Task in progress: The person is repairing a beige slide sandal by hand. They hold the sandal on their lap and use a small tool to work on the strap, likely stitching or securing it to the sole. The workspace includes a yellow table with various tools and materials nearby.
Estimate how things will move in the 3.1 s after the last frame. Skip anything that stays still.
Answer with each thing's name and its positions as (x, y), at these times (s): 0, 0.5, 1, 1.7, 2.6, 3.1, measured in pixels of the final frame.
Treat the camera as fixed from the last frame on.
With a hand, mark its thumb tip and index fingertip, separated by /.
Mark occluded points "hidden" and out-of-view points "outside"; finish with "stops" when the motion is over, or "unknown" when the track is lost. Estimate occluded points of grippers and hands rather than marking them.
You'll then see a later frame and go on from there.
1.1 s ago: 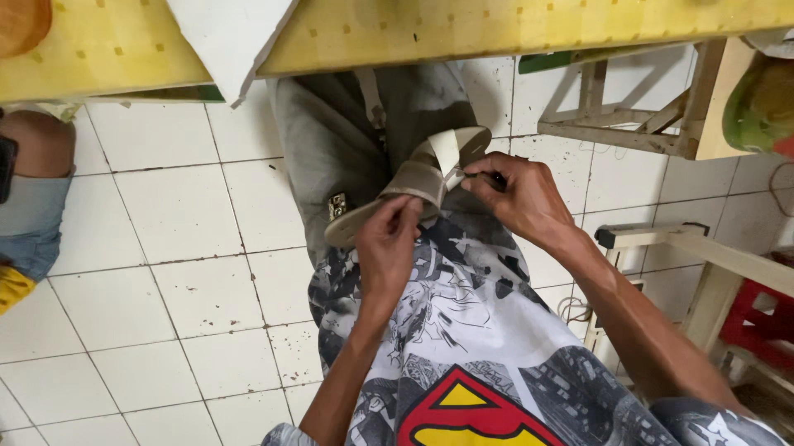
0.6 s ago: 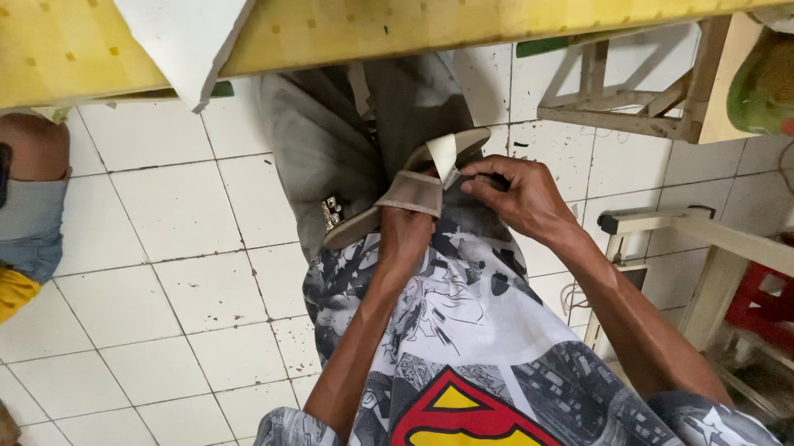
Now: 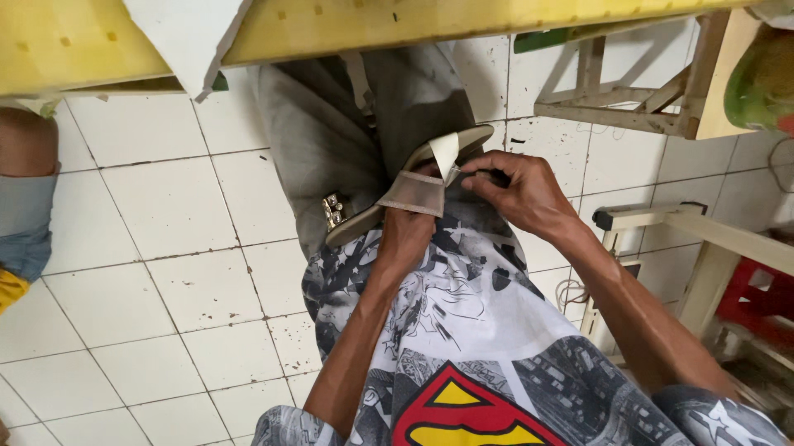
beige slide sandal: (412, 183) (409, 183) (408, 180) (407, 178) (392, 154) (389, 154)
small thin hand tool: (479, 173) hidden hidden hidden (466, 144) (456, 136)
left hand: (439, 189)/(445, 214) (434, 189)/(438, 192) (431, 190)/(437, 198) (426, 192)/(437, 198) (404, 168)/(402, 157) (410, 164)/(405, 157)
right hand: (463, 182)/(462, 167) (447, 173)/(455, 181) (452, 172)/(455, 170) (452, 169)/(462, 167) (469, 154)/(472, 145) (465, 139)/(465, 140)

